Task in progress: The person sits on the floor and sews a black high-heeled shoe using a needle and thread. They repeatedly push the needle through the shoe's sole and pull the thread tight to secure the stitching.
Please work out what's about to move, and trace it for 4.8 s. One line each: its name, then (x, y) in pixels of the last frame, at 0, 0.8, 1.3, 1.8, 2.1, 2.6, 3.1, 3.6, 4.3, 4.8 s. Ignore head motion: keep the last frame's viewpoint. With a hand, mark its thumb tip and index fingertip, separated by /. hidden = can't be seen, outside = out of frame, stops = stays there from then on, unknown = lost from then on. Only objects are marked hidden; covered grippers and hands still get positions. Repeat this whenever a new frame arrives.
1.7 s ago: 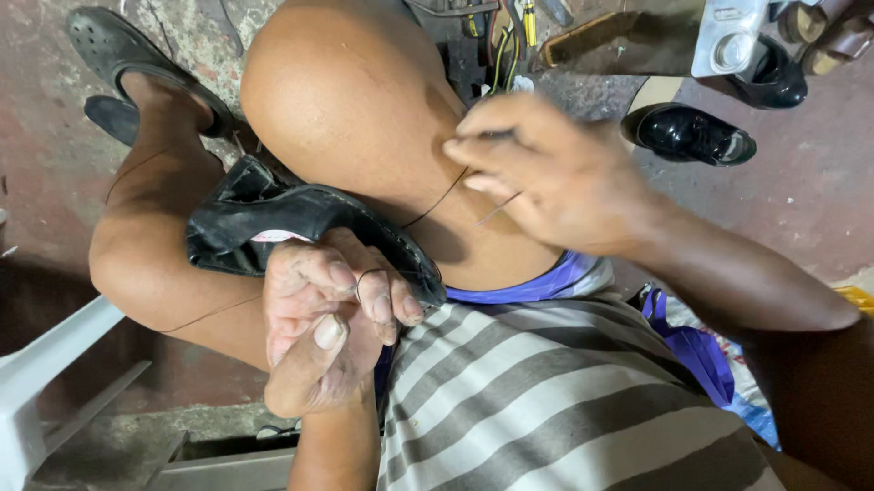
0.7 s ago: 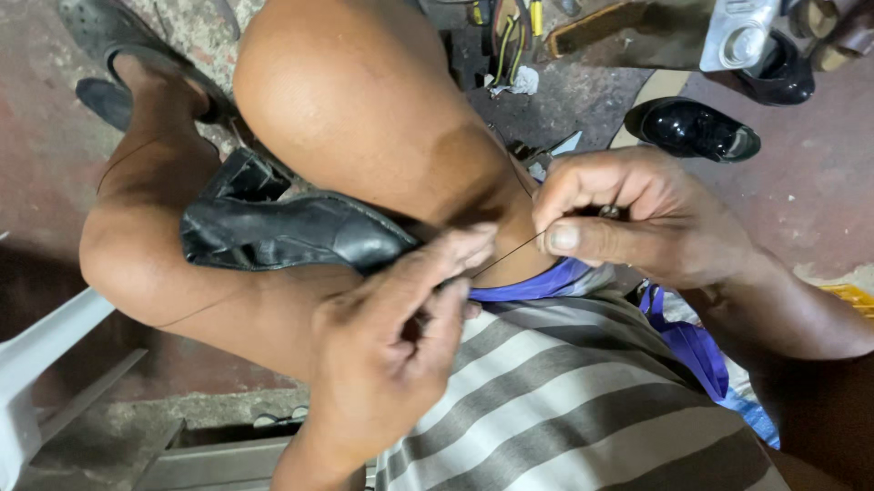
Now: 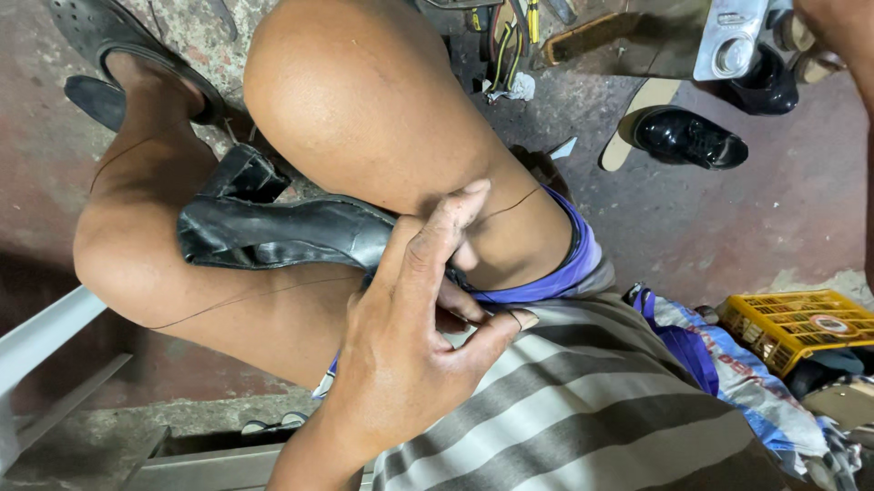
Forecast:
black high-heeled shoe: (294, 232) (294, 232) (300, 233) (287, 243) (281, 242) (316, 220) (319, 219) (322, 219) (309, 216) (313, 208)
wooden-handled sewing awl: (578, 252) (567, 269) (505, 259) (507, 248) (505, 247) (514, 265) (490, 269) (498, 239) (511, 205) (521, 186)
black thread: (498, 213) (498, 272) (490, 258) (220, 316) (172, 338) (495, 245) (193, 304) (489, 250) (495, 240) (505, 229)
left hand: (526, 325)/(470, 181) (412, 316)/(403, 282) (348, 295)/(300, 349) (117, 364)/(114, 394) (374, 277)/(353, 259) (370, 255)/(342, 272) (375, 256)/(334, 286) (326, 278)/(339, 256) (385, 272)/(370, 264) (383, 275)/(349, 288)
right hand: (719, 26)/(717, 17) (547, 299)/(514, 218) (450, 298)/(437, 216) (462, 278)/(448, 204) (464, 281)/(449, 208) (476, 323)/(451, 191) (441, 333)/(451, 219) (466, 331)/(460, 225) (502, 221)/(507, 254) (496, 203)/(513, 229)

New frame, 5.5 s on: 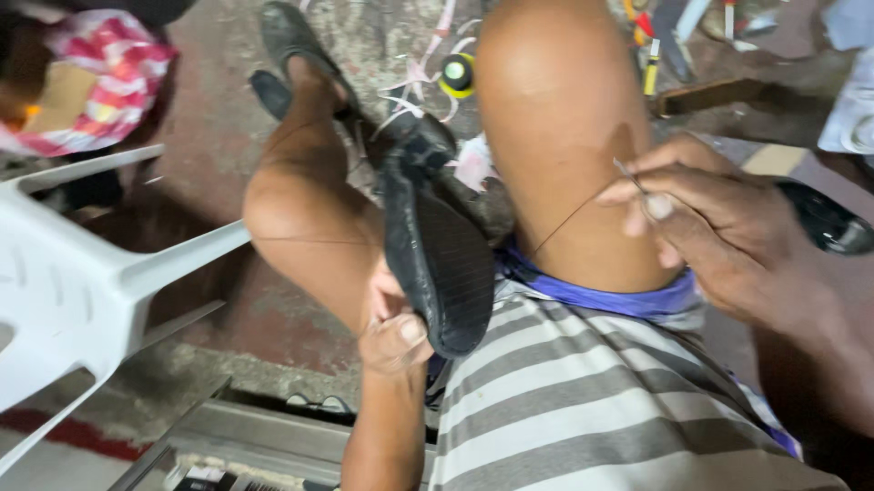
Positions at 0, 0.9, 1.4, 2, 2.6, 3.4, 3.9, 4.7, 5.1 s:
black high-heeled shoe: (430, 245) (435, 234) (440, 229) (427, 208) (443, 192) (405, 192) (407, 175) stops
wooden-handled sewing awl: (645, 198) (586, 254) (462, 321) (528, 291) (580, 274) (572, 251) (563, 248) (569, 244) (546, 242)
black thread: (560, 226) (551, 221) (547, 200) (533, 187) (560, 197) (550, 183) (560, 181) (571, 191) (573, 186)
left hand: (416, 328)/(432, 279) (381, 305)/(428, 204) (410, 315)/(441, 231) (473, 315)/(471, 251) (526, 294)/(507, 261) (533, 267)/(509, 245) (535, 258)/(510, 235) (542, 258)/(515, 235) (542, 253)/(510, 235)
right hand: (653, 209)/(613, 197) (591, 259)/(570, 241) (496, 331)/(451, 309) (558, 294)/(510, 279) (571, 274)/(554, 263) (591, 254)/(556, 231) (582, 243)/(553, 234) (572, 245)/(566, 243) (562, 240)/(563, 238)

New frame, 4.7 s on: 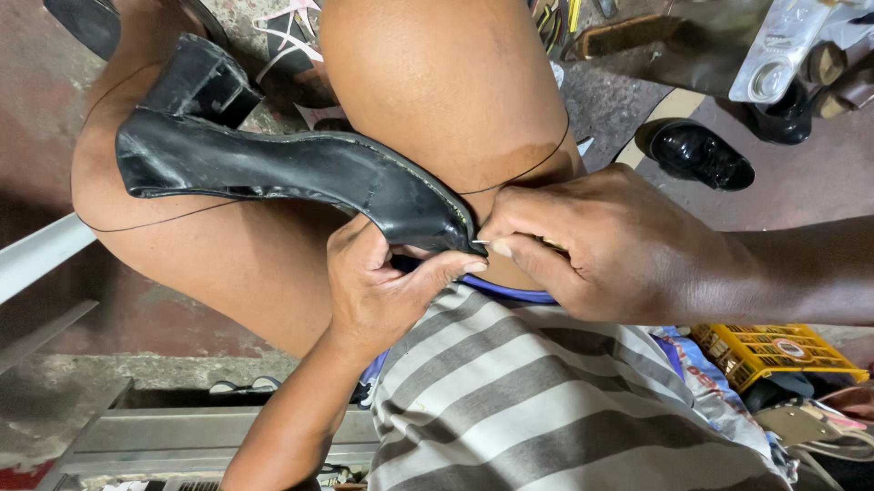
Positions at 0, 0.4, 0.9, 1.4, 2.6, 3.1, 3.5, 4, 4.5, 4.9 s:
black high-heeled shoe: (300, 166) (301, 167) (313, 193) (327, 174) (332, 180) (329, 181) (336, 168) (318, 179) (332, 175) (344, 171)
wooden-handled sewing awl: (512, 244) (485, 242) (555, 244) (521, 246) (574, 221) (533, 241) (505, 243) (491, 244) (491, 246) (510, 241)
black thread: (512, 180) (514, 175) (509, 175) (515, 166) (263, 321) (514, 171) (514, 165) (510, 173) (511, 170) (513, 163)
left hand: (482, 262)/(449, 236) (481, 255)/(443, 236) (482, 280)/(455, 257) (450, 267)/(433, 238) (224, 322)/(260, 312) (391, 239)/(388, 256) (400, 236)/(406, 253) (413, 237)/(413, 255) (410, 230)/(406, 256) (393, 236)/(395, 251)
right hand: (515, 247)/(508, 242) (503, 240)/(504, 236) (545, 261)/(506, 252) (543, 251)/(507, 236) (571, 240)/(541, 224) (576, 252)/(530, 231) (590, 313)/(545, 250) (557, 287)/(526, 240) (535, 286)/(520, 229) (568, 269)/(530, 230)

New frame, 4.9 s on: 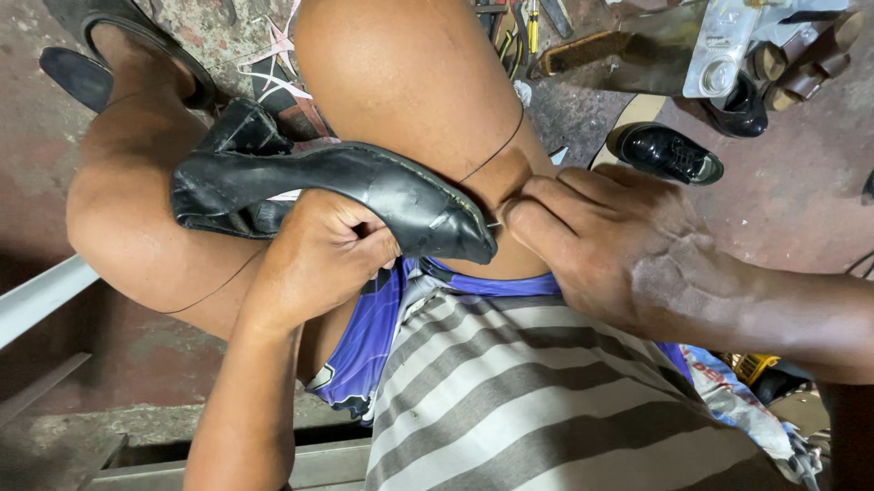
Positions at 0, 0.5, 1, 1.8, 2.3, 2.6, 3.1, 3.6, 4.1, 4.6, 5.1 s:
wooden-handled sewing awl: (497, 225) (493, 232) (505, 227) (535, 220) (537, 253) (545, 253) (557, 243) (637, 203) (599, 233) (568, 258) (542, 278)
black thread: (492, 157) (489, 161) (492, 233) (524, 231) (482, 257) (492, 263) (491, 273) (543, 269) (497, 239) (522, 242) (515, 277)
left hand: (387, 238)/(390, 252) (398, 243)/(389, 261) (383, 240)/(375, 234) (516, 248)/(515, 226) (455, 254)/(447, 257) (442, 267)/(424, 197) (453, 295)/(451, 255) (526, 305)/(519, 191) (528, 314)/(518, 174) (539, 297)/(515, 143) (348, 280)/(318, 239)
right hand: (555, 245)/(514, 211) (507, 241)/(540, 224) (516, 243)/(561, 214) (534, 263)/(563, 221) (489, 273)/(493, 254) (505, 276)/(509, 265) (519, 275)/(516, 281) (597, 245)/(589, 256) (688, 82)/(701, 78) (566, 273)/(540, 230) (498, 355)/(485, 240)

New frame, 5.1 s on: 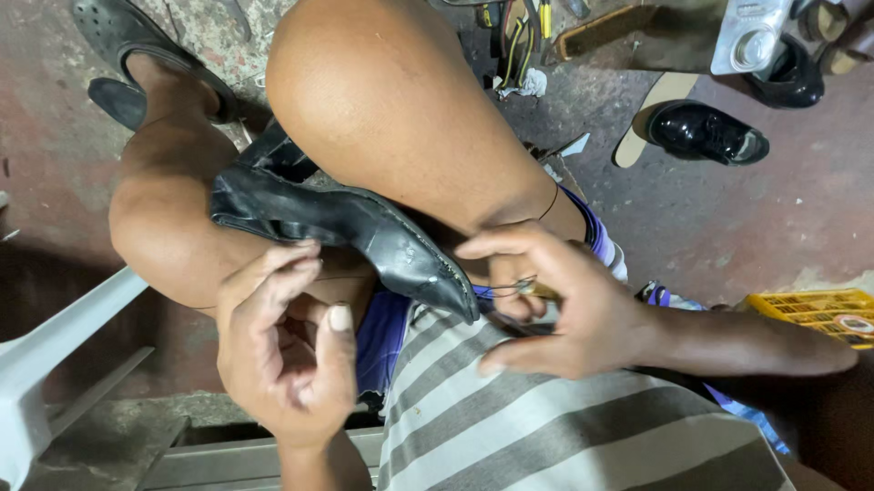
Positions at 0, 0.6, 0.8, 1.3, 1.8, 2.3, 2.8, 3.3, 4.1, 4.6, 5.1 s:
black high-heeled shoe: (341, 221) (340, 218) (332, 221) (341, 217) (347, 214) (350, 205) (342, 219) (343, 217) (342, 228) (323, 297) (333, 270)
wooden-handled sewing awl: (529, 286) (521, 250) (519, 248) (529, 239) (576, 260) (512, 247) (550, 245) (517, 212) (496, 228) (532, 166) (414, 363)
black thread: (498, 288) (330, 292) (292, 306) (204, 311) (515, 269) (496, 253) (496, 267) (507, 256) (485, 248) (445, 219) (461, 208)
left hand: (336, 298)/(304, 264) (163, 314)/(179, 379) (154, 330)/(144, 355) (410, 259)/(387, 245) (388, 251)/(347, 276) (369, 244)/(341, 284) (390, 268)/(386, 257) (404, 279)/(393, 270) (452, 303)/(429, 271) (290, 380)/(318, 245) (300, 363)/(321, 236)
right hand: (488, 362)/(470, 250) (476, 282)/(462, 208) (479, 282)/(464, 207) (486, 277)/(474, 197) (544, 344)/(517, 197) (448, 295)/(458, 214) (508, 260)/(530, 258) (515, 232)/(515, 258) (498, 222)/(490, 258) (542, 168)/(503, 147) (431, 368)/(376, 358)

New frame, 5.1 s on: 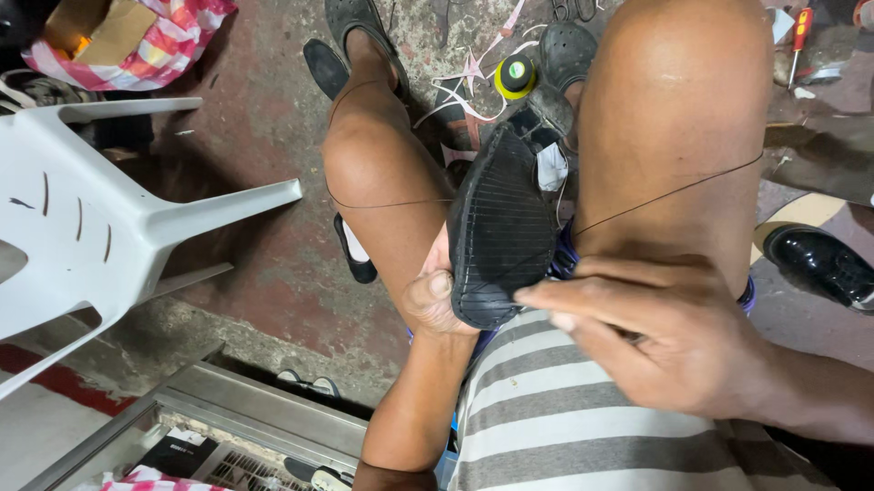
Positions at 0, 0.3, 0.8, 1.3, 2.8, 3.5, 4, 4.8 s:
black high-heeled shoe: (503, 218) (498, 210) (490, 197) (510, 191) (491, 169) (487, 162) (491, 161) (498, 177)
wooden-handled sewing awl: (560, 308) (530, 303) (579, 289) (606, 289) (597, 270) (607, 240) (616, 235) (689, 247)
left hand: (444, 280)/(489, 195) (457, 291)/(487, 197) (517, 305)/(520, 244) (560, 306)/(549, 255) (594, 269)/(571, 248) (602, 265)/(577, 236) (605, 262)/(579, 232) (404, 270)/(377, 245)
right hand: (569, 321)/(533, 290) (555, 315)/(515, 281) (596, 313)/(566, 268) (622, 289)/(594, 267) (653, 291)/(613, 259) (639, 290)/(625, 239) (632, 286)/(637, 237) (653, 257)/(631, 250)

